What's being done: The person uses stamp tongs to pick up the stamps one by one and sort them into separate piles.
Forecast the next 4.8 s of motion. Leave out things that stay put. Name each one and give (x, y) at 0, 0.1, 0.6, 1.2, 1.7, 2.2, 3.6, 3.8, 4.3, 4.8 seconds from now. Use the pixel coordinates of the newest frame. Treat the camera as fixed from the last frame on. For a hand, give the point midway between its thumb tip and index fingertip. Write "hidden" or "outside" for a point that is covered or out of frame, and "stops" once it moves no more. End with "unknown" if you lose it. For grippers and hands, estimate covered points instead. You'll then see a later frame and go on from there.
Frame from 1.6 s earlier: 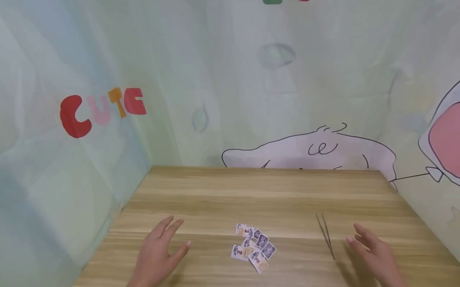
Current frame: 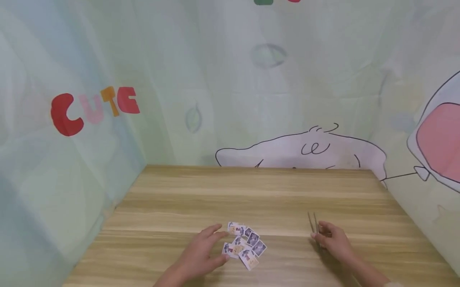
metal stamp tongs: (315, 230) (314, 230) (313, 229) (313, 229) (309, 230) (308, 230) (307, 229) (307, 229) (307, 229) (303, 234)
left hand: (220, 244) (223, 244) (226, 245) (236, 248) (241, 254) (245, 256) stops
right hand: (305, 227) (305, 226) (303, 228) (303, 230) (300, 231) (300, 232) (301, 231) (301, 231) (300, 231) (297, 235)

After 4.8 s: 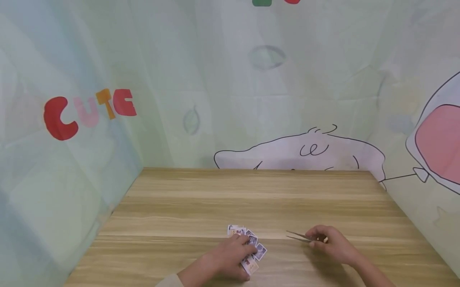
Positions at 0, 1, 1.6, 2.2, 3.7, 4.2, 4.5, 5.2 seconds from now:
metal stamp tongs: (303, 238) (295, 245) (286, 245) (283, 247) (292, 245) (294, 238) (295, 232) (295, 222)
dark purple stamp: (259, 252) (259, 252) (259, 252) (262, 251) (270, 246) (272, 236) (274, 229) (276, 217)
right hand: (297, 238) (287, 244) (280, 244) (277, 245) (285, 246) (287, 238) (290, 232) (290, 222)

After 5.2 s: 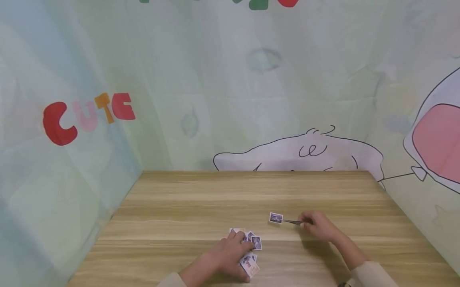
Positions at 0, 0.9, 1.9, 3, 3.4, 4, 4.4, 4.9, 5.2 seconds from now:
metal stamp tongs: (295, 222) (278, 211) (261, 205) (261, 205) (267, 212) (271, 226) (271, 231) (271, 235) (271, 235)
dark purple stamp: (276, 218) (259, 206) (243, 202) stops
right hand: (290, 222) (273, 212) (256, 207) (256, 207) (263, 214) (268, 225) (268, 231) (266, 234) (268, 234)

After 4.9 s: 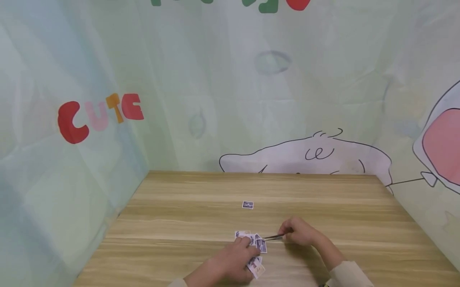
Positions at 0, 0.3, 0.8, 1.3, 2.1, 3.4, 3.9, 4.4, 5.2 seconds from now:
metal stamp tongs: (277, 237) (277, 237) (277, 237) (277, 235) (289, 234) (308, 226) (313, 222) (313, 216) (296, 210)
dark purple stamp: (261, 246) (261, 245) (261, 244) (261, 241) (271, 238) (290, 224) (294, 220) (295, 213) (279, 207)
left hand: (246, 262) (246, 261) (246, 262) (246, 260) (242, 255) (232, 247) stops
right hand: (272, 236) (273, 236) (274, 236) (275, 235) (284, 234) (303, 226) (308, 224) (309, 219) (291, 212)

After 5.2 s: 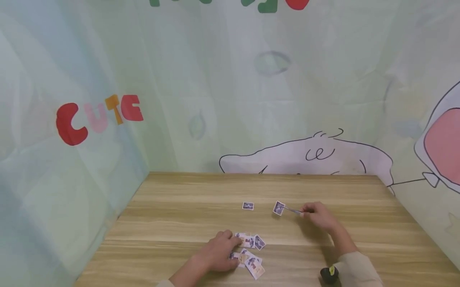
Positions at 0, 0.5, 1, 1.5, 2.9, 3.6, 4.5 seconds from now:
metal stamp tongs: (296, 211) (284, 209) (274, 208) (271, 207) (267, 202) stops
dark purple stamp: (279, 208) (268, 207) (259, 207) stops
right hand: (291, 213) (279, 211) (271, 210) (267, 208) (261, 204) (261, 203) (264, 202)

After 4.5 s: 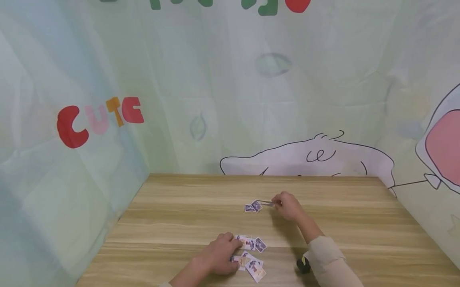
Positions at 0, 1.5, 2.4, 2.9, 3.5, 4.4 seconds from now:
metal stamp tongs: (269, 203) (272, 218) (274, 232) (273, 243) (273, 246) (271, 247)
right hand: (265, 204) (270, 218) (270, 233) (270, 244) (267, 247) (264, 247)

